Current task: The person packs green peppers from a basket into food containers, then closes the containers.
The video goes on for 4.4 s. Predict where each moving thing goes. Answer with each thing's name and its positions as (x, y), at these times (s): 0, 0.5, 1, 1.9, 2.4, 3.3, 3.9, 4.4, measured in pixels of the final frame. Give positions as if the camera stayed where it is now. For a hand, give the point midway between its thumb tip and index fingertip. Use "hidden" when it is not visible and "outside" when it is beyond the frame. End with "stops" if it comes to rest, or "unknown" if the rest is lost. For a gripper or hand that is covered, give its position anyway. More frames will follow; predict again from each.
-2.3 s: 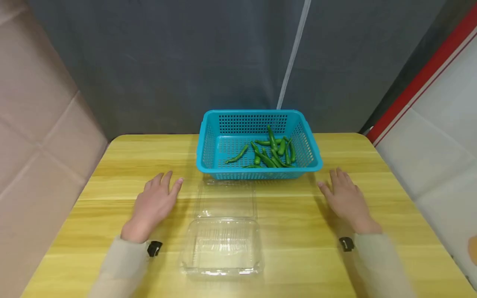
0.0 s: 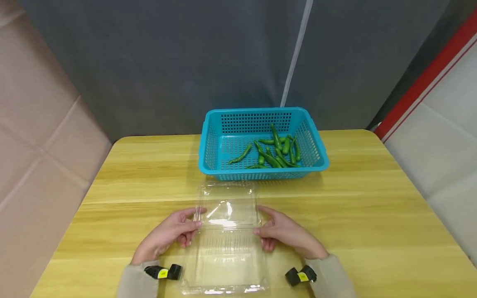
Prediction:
clear plastic clamshell container: (227, 237) (228, 236) (228, 234) (226, 227) (228, 219) (228, 216) (229, 211) (230, 209)
left hand: (201, 219) (202, 227) (201, 223) (200, 216) (200, 217) (200, 215) (201, 211) (202, 208)
right hand: (256, 221) (254, 224) (253, 228) (253, 217) (255, 211) (256, 209) (259, 204) (259, 205)

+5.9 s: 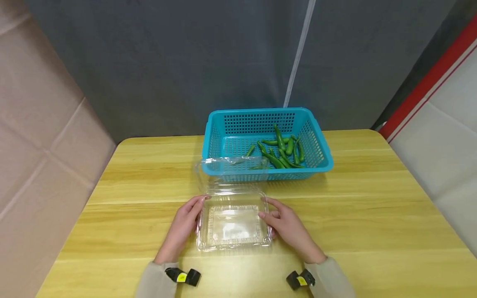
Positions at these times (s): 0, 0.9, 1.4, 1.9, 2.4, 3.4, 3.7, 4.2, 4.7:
left hand: (205, 199) (207, 194) (208, 188) stops
right hand: (260, 207) (260, 210) (259, 208) (259, 208) (259, 208) (276, 195) (286, 187) (294, 166) (285, 151)

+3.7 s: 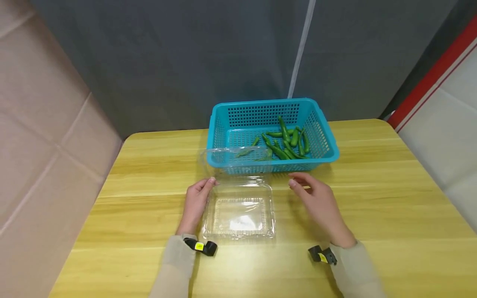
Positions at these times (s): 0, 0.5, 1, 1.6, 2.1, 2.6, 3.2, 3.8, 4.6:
pair of green peppers: (282, 151) (282, 151) (282, 151) (282, 151) (282, 151) (276, 150) (276, 150) (276, 150) (289, 143)
right hand: (291, 179) (299, 158) (290, 143) (281, 139) (278, 146) (276, 153) (280, 156) (282, 155) (289, 138)

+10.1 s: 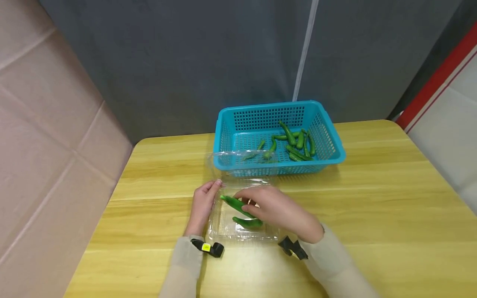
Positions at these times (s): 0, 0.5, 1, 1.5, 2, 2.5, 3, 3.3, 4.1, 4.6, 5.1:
pair of green peppers: (244, 214) (240, 217) (243, 218) (241, 221) (240, 228) stops
right hand: (237, 207) (238, 212) (244, 213) (242, 216) (243, 221) (243, 228) (243, 225) (242, 221) (246, 202) (263, 192) (283, 184)

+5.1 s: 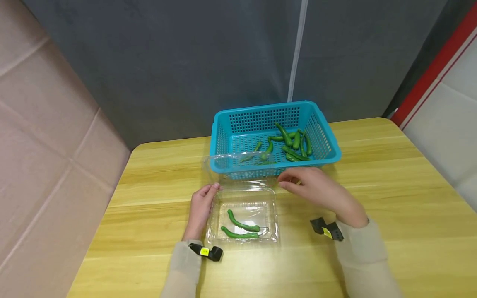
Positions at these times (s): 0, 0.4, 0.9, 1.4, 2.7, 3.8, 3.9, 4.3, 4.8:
right hand: (279, 185) (290, 170) (301, 155) (301, 153) (294, 155) (304, 158) unknown

